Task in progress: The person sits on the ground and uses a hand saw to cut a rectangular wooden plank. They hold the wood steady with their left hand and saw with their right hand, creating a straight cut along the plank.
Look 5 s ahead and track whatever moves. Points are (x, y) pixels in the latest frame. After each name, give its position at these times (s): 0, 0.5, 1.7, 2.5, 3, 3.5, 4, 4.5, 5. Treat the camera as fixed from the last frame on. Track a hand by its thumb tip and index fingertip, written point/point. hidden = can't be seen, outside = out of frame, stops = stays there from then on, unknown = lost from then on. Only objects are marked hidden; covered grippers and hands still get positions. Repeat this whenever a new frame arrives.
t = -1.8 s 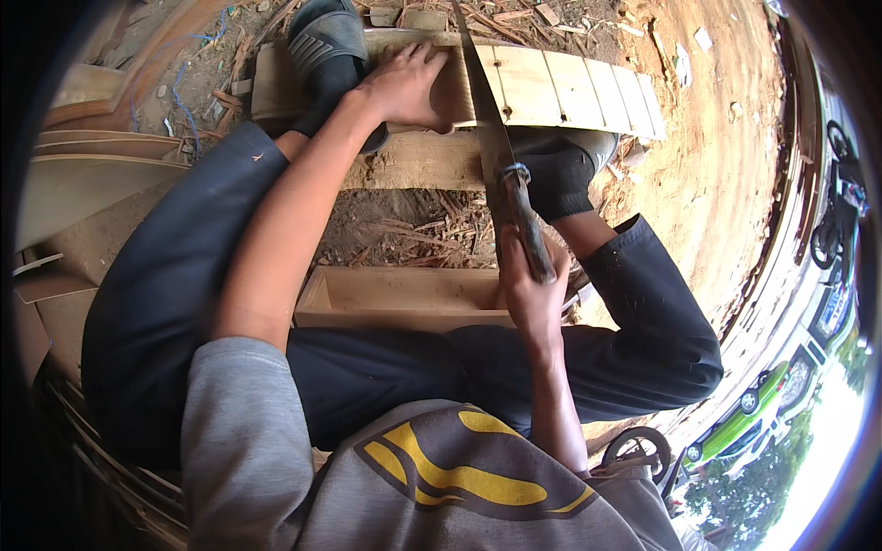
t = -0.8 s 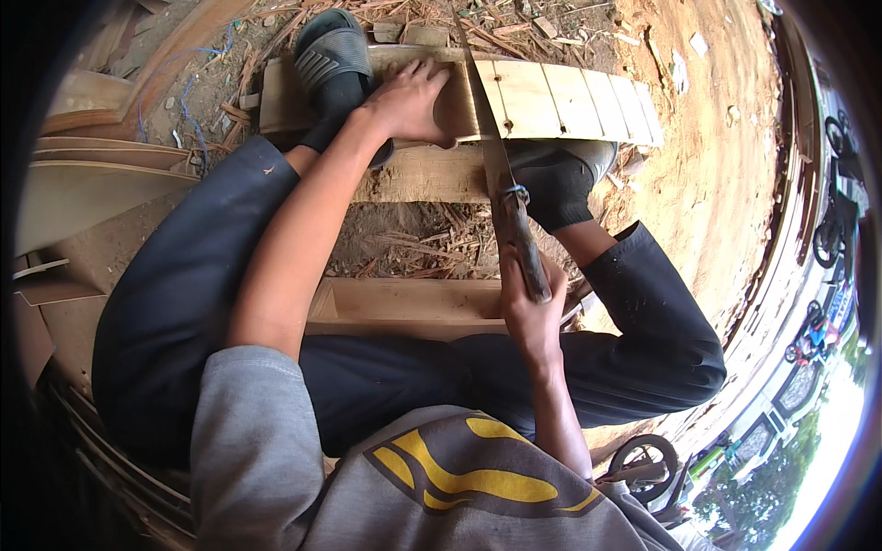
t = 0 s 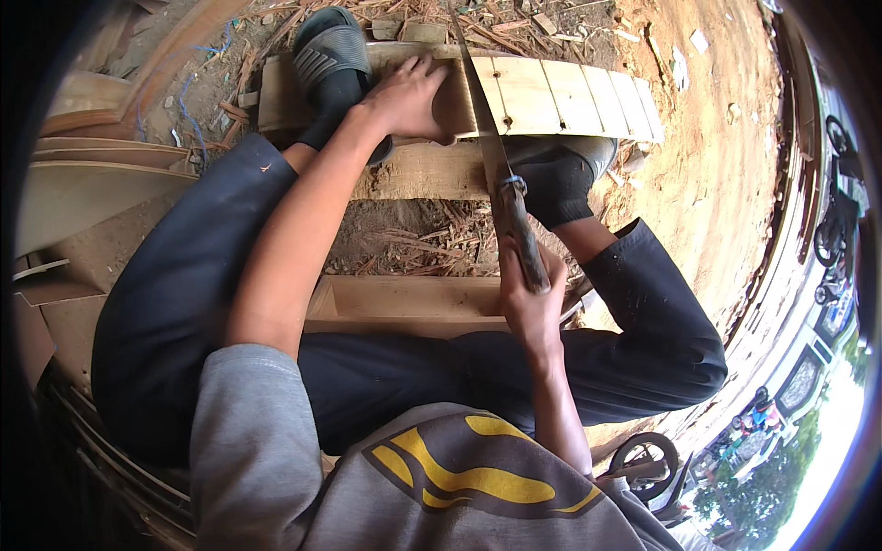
hand saw with wooden handle: (495, 154) (504, 178) (483, 122) (493, 153) (495, 158) (496, 149) (489, 118) (487, 120) (493, 156)
left hand: (440, 135)/(439, 63) (441, 135)/(440, 62) (444, 137)/(441, 74) (437, 130)/(428, 103) (434, 129)/(424, 106) (433, 130)/(429, 97) (434, 130)/(438, 90) (437, 132)/(438, 88) (434, 135)/(437, 83)
right hand: (508, 244)/(504, 259) (516, 265)/(512, 279) (490, 202)/(492, 220) (505, 244)/(504, 263) (508, 237)/(504, 254) (510, 225)/(508, 246) (501, 200)/(500, 218) (495, 204)/(496, 223) (496, 239)/(497, 257)

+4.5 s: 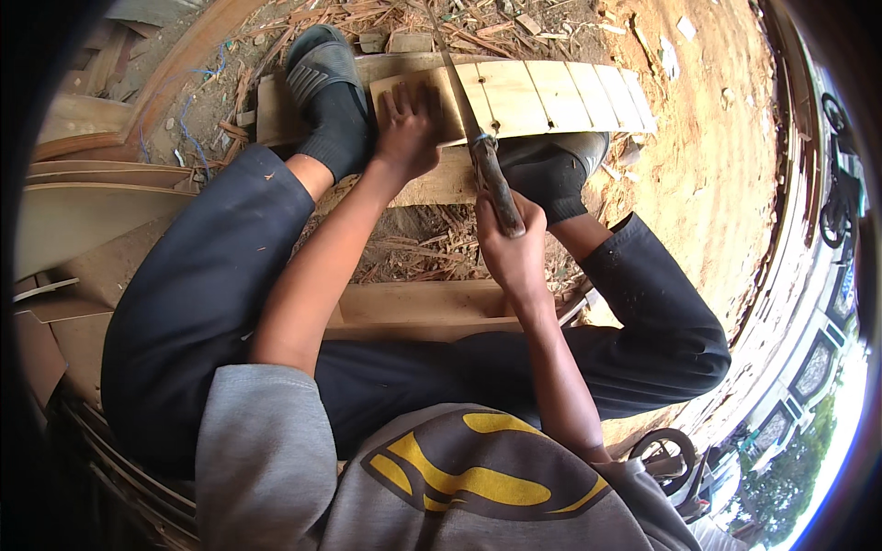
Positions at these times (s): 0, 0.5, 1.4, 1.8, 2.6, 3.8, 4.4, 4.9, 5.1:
hand saw with wooden handle: (471, 124) (479, 159) (486, 171) (476, 141) (476, 133) (469, 104) (484, 162) (481, 184) (470, 123)
left hand: (428, 139)/(426, 96) (426, 142)/(425, 91) (425, 139)/(424, 101) (435, 138)/(430, 96) (426, 138)/(430, 93) (428, 140)/(427, 96) (421, 144)/(421, 105) (412, 149)/(405, 95) (415, 140)/(408, 91)
right hand: (484, 206)/(487, 224) (487, 240)/(490, 257) (502, 251)/(499, 264) (487, 222)/(489, 239) (489, 212)/(491, 233) (484, 178)/(485, 195) (503, 237)/(500, 255) (480, 273)/(483, 272) (468, 199)/(472, 209)

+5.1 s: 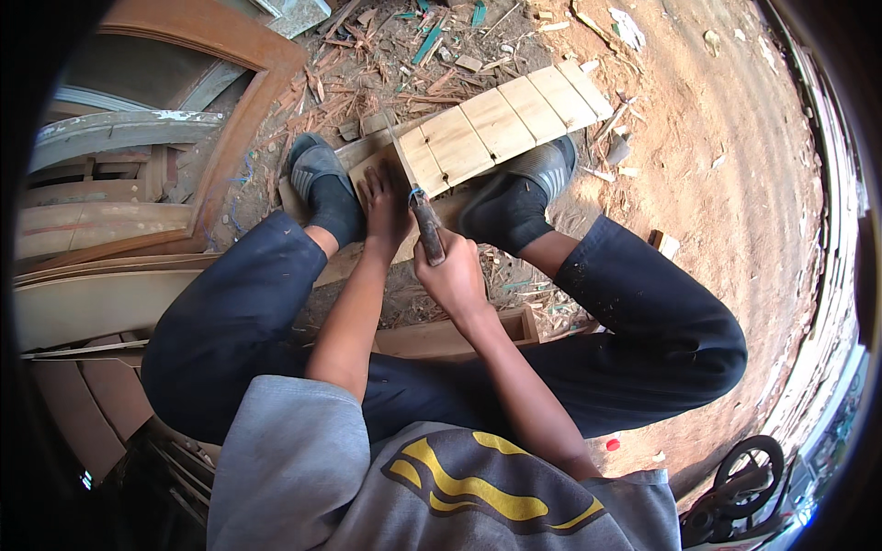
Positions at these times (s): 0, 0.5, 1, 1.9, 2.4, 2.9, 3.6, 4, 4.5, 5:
hand saw with wooden handle: (412, 186) (425, 207) (419, 201) (425, 206) (433, 194) (411, 194) (412, 196) (416, 202) stops
left hand: (408, 202)/(388, 164) (419, 210)/(395, 166) (419, 202)/(403, 168) (428, 204)/(402, 166) (428, 202)/(409, 166) (427, 208)/(408, 167) (429, 205)/(409, 162) (432, 208)/(414, 164) (435, 202)/(412, 162) (432, 201)/(412, 162)
right hand: (426, 249)/(435, 255) (445, 283)/(447, 282) (453, 265)/(458, 278) (454, 273)/(461, 281) (461, 258)/(467, 264) (430, 257)/(439, 263) (434, 253)/(442, 267) (439, 261)/(446, 278) (443, 274)/(450, 287) (437, 264)/(446, 275)

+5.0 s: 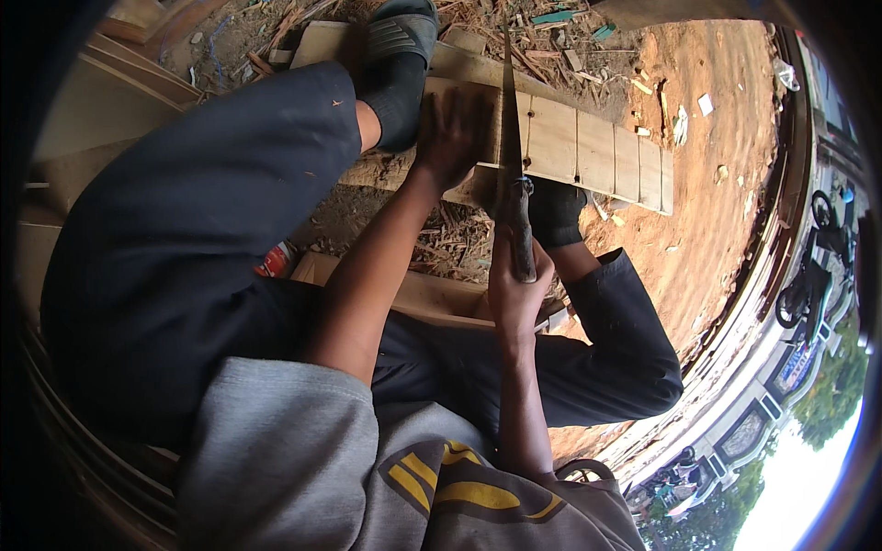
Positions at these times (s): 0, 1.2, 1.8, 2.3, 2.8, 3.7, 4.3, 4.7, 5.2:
hand saw with wooden handle: (511, 154) (507, 177) (513, 131) (515, 146) (513, 166) (513, 173) (510, 122) (503, 116) (508, 130)
right hand: (501, 225)/(495, 239) (494, 248)/(490, 261) (507, 198)/(498, 214) (502, 214)/(495, 232) (505, 232)/(496, 243) (506, 243)/(496, 261) (500, 188)/(495, 209) (482, 180)/(481, 194) (499, 194)/(495, 215)

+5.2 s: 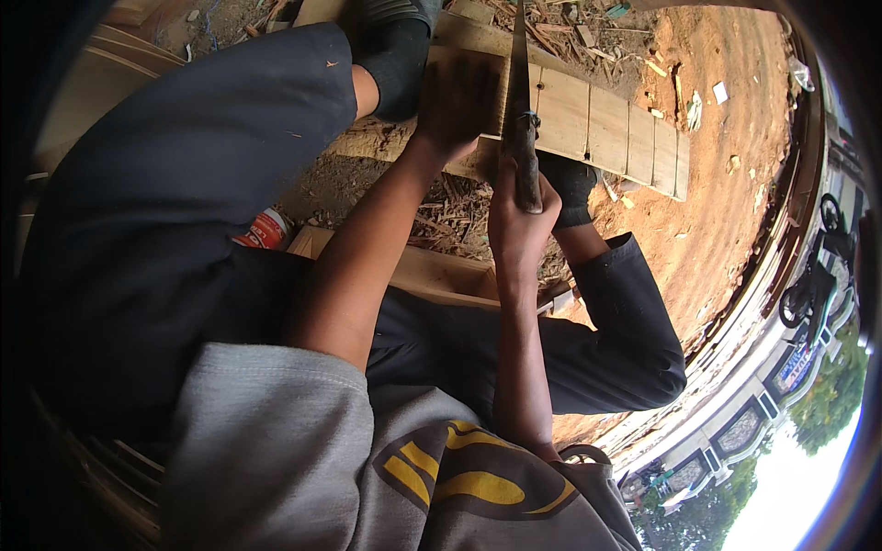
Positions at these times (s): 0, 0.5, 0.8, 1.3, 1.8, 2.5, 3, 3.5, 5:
hand saw with wooden handle: (518, 103) (509, 134) (516, 98) (512, 132) (504, 140) (505, 86) (506, 115) (515, 144) (524, 105)
right hand: (506, 170)/(501, 192) (496, 198)/(494, 221) (507, 167)/(500, 189) (503, 200)/(496, 218) (474, 211)/(475, 221) (457, 166)/(467, 168) (472, 189)/(476, 193) (502, 215)/(495, 226) (510, 177)/(503, 194)

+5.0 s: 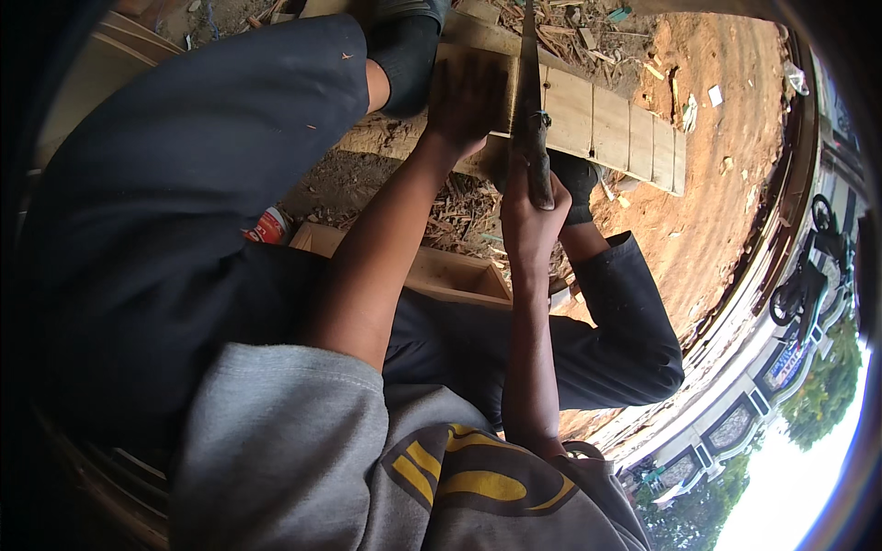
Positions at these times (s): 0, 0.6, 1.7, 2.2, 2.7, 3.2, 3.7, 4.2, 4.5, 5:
hand saw with wooden handle: (529, 103) (526, 149) (526, 95) (521, 126) (522, 150) (525, 164) (524, 137) (529, 107) (526, 171) (524, 141)
right hand: (515, 174)/(507, 191) (518, 219)/(508, 239) (516, 167)/(510, 187) (518, 196)/(509, 219) (514, 223)/(506, 238) (514, 232)/(507, 250) (513, 217)/(508, 239) (523, 182)/(516, 208) (515, 239)/(509, 259) (511, 220)/(506, 244)

